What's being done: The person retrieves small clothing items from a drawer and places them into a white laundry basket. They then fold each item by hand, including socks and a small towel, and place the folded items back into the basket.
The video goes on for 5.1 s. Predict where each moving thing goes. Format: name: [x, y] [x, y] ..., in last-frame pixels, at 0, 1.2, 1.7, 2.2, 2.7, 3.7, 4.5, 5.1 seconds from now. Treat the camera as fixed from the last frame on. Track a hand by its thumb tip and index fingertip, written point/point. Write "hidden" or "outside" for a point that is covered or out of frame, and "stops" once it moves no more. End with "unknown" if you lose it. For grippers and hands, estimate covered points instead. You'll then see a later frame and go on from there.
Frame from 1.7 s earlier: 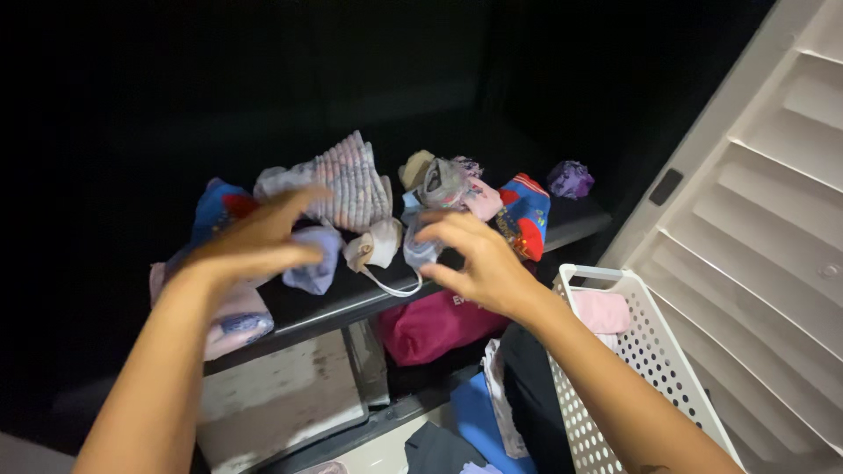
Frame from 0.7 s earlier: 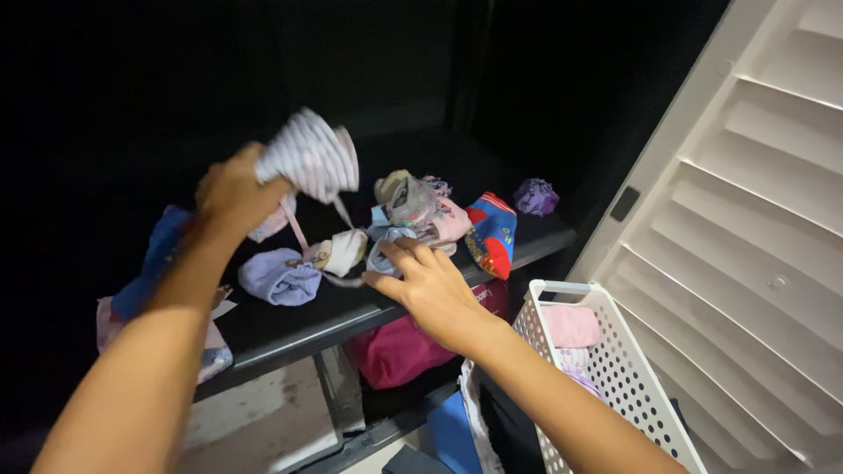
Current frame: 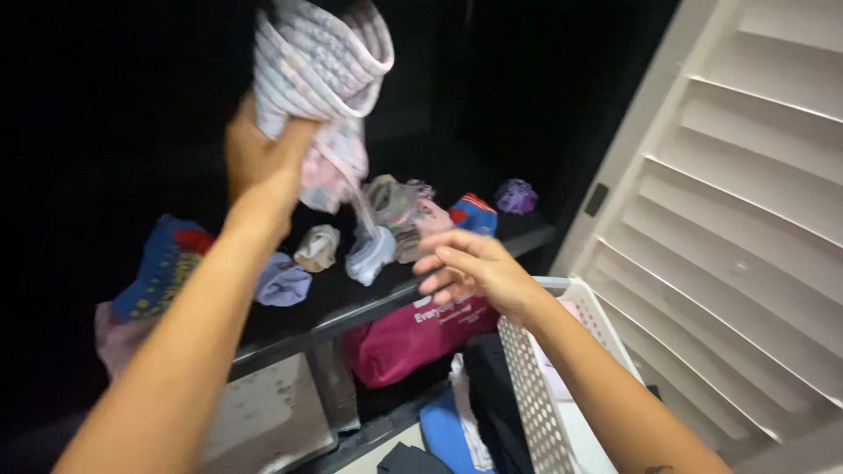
pastel floral bucket hat: [320, 92] [562, 269] [611, 312] [648, 372] [610, 371] [595, 341] [584, 352] [557, 317]
left hand: [312, 115]/[299, 89] [553, 276]/[547, 245] [605, 305]/[596, 268] [624, 334]/[586, 278] [584, 353]/[572, 304] [532, 317]/[567, 328] [558, 306]/[580, 311] [533, 266]/[549, 265]
right hand: [448, 247]/[422, 248] [599, 291]/[582, 266] [690, 282]/[642, 285] [649, 382]/[638, 351] [624, 375]/[601, 350] [654, 314]/[653, 314] [589, 361]/[588, 346] [669, 380]/[625, 290]

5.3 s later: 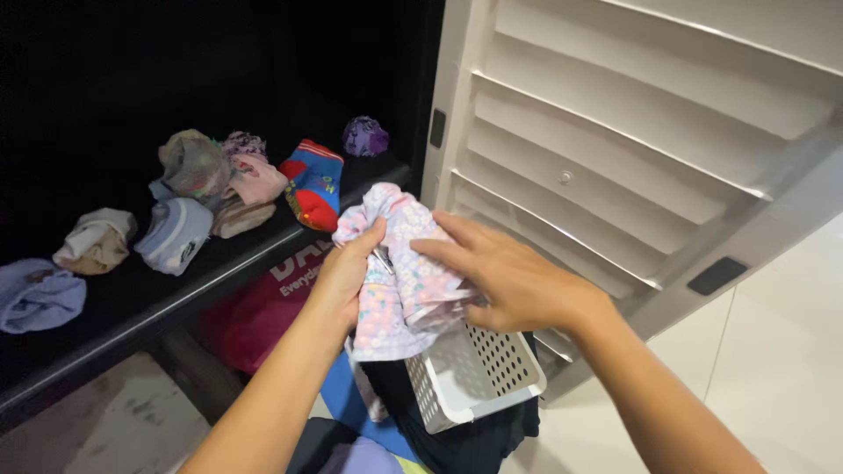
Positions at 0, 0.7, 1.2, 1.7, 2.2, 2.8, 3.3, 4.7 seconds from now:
pastel floral bucket hat: [402, 274] [477, 245] [436, 244] [427, 238] [420, 249] [417, 235] [403, 283] [396, 276]
left hand: [383, 220]/[403, 215] [470, 273]/[406, 200] [358, 169]/[365, 150] [340, 122]/[331, 115] [369, 215]/[339, 162] [375, 176]/[390, 177] [384, 237]/[395, 188] [361, 246]/[352, 250]
right hand: [471, 306]/[422, 242] [496, 170]/[505, 166] [532, 223]/[517, 191] [522, 198]/[533, 191] [525, 182]/[526, 182] [472, 170]/[464, 186] [366, 197]/[369, 180] [467, 233]/[444, 205]

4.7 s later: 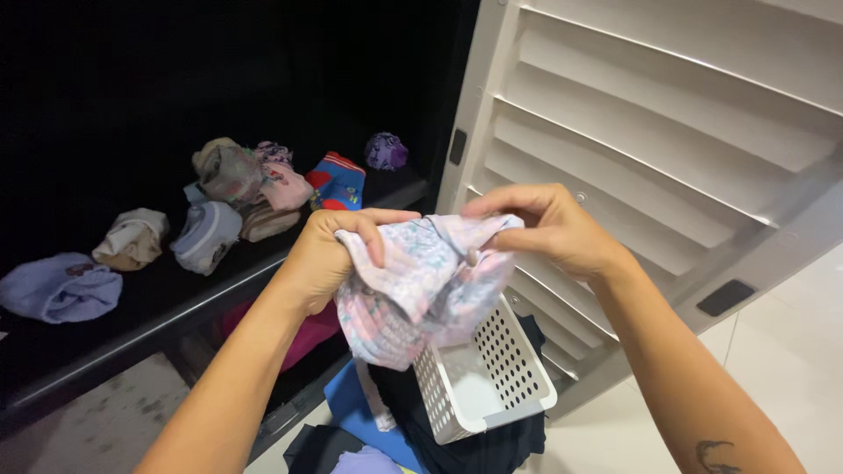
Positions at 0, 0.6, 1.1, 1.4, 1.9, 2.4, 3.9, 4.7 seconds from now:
pastel floral bucket hat: [421, 283] [435, 286] [453, 297] [460, 277] [431, 284] [468, 296] [485, 330] [467, 373]
left hand: [389, 253]/[381, 256] [367, 269]/[368, 276] [414, 259]/[424, 250] [390, 315]/[427, 264] [380, 239]/[444, 247] [439, 333]/[430, 255] [448, 322]/[446, 278] [442, 356]/[448, 330]
right hand: [491, 245]/[469, 217] [504, 239]/[489, 230] [463, 302]/[439, 256] [478, 264]/[462, 242] [480, 282]/[442, 260] [517, 259]/[503, 225] [483, 319]/[466, 286] [465, 361]/[470, 314]

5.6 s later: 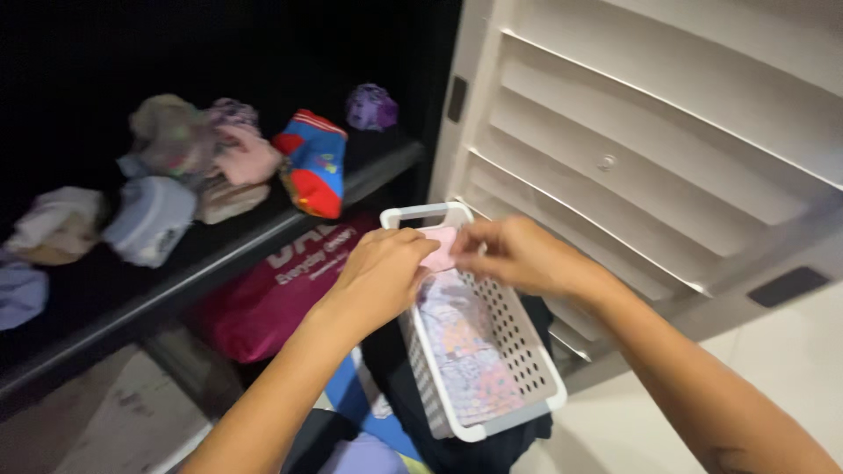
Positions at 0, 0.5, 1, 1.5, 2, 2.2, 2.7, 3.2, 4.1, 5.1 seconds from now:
gray and pink sock bunch: [205, 145] [204, 144] [225, 108] [384, 136] [431, 269] [430, 275] [433, 273] stops
light blue rolled socks: [150, 220] [150, 220] [160, 203] [169, 212] [353, 240] [371, 236] [457, 260] [479, 312] hidden [473, 314]
blue and red socks: [311, 161] [311, 161] [311, 161] [311, 161] [311, 161] [311, 161] [311, 161] [311, 161] [301, 160] [353, 207]
left hand: [425, 275]/[433, 251] [283, 253]/[288, 238] [161, 254]/[172, 225] [171, 263]/[175, 240] [350, 291]/[366, 272] [368, 281]/[388, 265] [447, 286]/[460, 270] [484, 349]/[485, 325] [318, 261]/[318, 251] [353, 242]/[355, 226]
right hand: [460, 267]/[457, 263] [240, 170]/[228, 118] [227, 139]/[194, 69] [357, 155]/[355, 96] [449, 294]/[419, 243] [460, 301]/[419, 243] [480, 267]/[467, 229] [504, 285]/[493, 264] [292, 162]/[342, 113] [368, 217]/[360, 164]

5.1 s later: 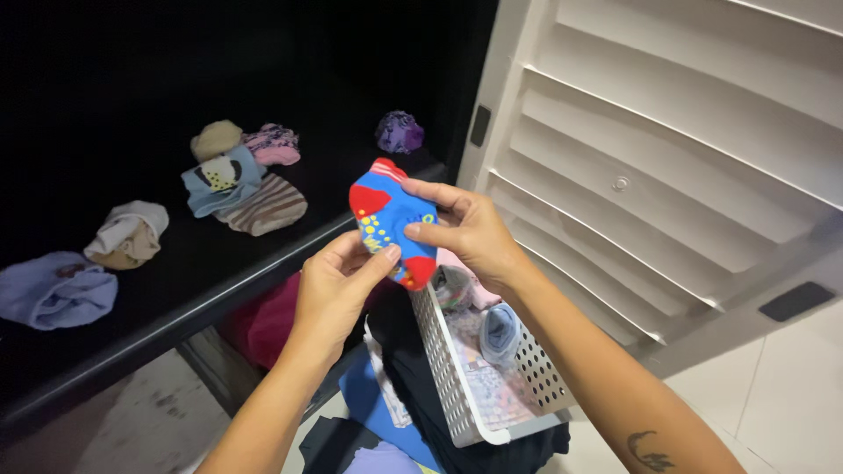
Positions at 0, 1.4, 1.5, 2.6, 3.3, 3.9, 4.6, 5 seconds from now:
blue and red socks: [394, 222] [526, 385] [524, 385] [512, 393] stops
purple sock ball: [399, 132] [399, 132] [399, 132] [399, 132] [385, 131] [475, 331] stops
left hand: [393, 254]/[394, 239] [490, 367]/[497, 355] [489, 373]/[496, 358] [439, 312]/[451, 297] [324, 248]/[335, 233] [436, 302]/[444, 290] [299, 278]/[303, 256] [123, 289]/[47, 201]
right hand: [408, 231]/[400, 184] [528, 364]/[505, 358] [528, 368]/[507, 362] [459, 292]/[457, 250] [384, 144]/[378, 110] [485, 355]/[480, 315] [318, 246]/[322, 224] [202, 224]/[186, 183]

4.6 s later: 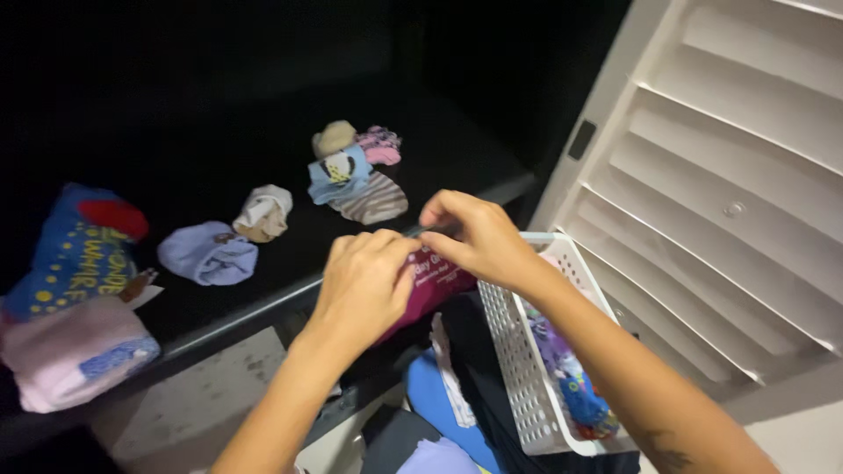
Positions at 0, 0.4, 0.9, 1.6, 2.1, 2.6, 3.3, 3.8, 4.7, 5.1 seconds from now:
lavender socks: [208, 253] [208, 253] [219, 233] [405, 243] [593, 390] [570, 407] stops
white and beige socks: [263, 212] [263, 212] [270, 212] [587, 315] [612, 369] [625, 392] hidden hidden hidden hidden
light blue cartoon sock: [340, 174] [340, 174] [340, 174] [340, 174] [340, 174] [340, 174] [334, 181] [388, 105] [319, 202] [321, 206]
brown striped sock: [373, 199] [373, 199] [373, 199] [373, 199] [373, 199] [373, 199] [373, 199] [373, 199] [379, 202] [391, 155]
left hand: [410, 267]/[415, 248] [259, 260]/[217, 180] [232, 241]/[216, 170] [399, 264]/[398, 217] [581, 401]/[579, 365] [554, 363]/[546, 329] [329, 226]/[327, 217] [332, 193]/[295, 163] [311, 195]/[283, 171] [310, 193]/[292, 185]
right hand: [426, 241]/[431, 221] [326, 211]/[318, 174] [290, 229]/[284, 192] [594, 346]/[590, 315] [618, 401]/[631, 367] [576, 332]/[588, 307] [356, 178]/[336, 148] [407, 110]/[408, 101] [383, 219]/[374, 192] [401, 154]/[397, 153]

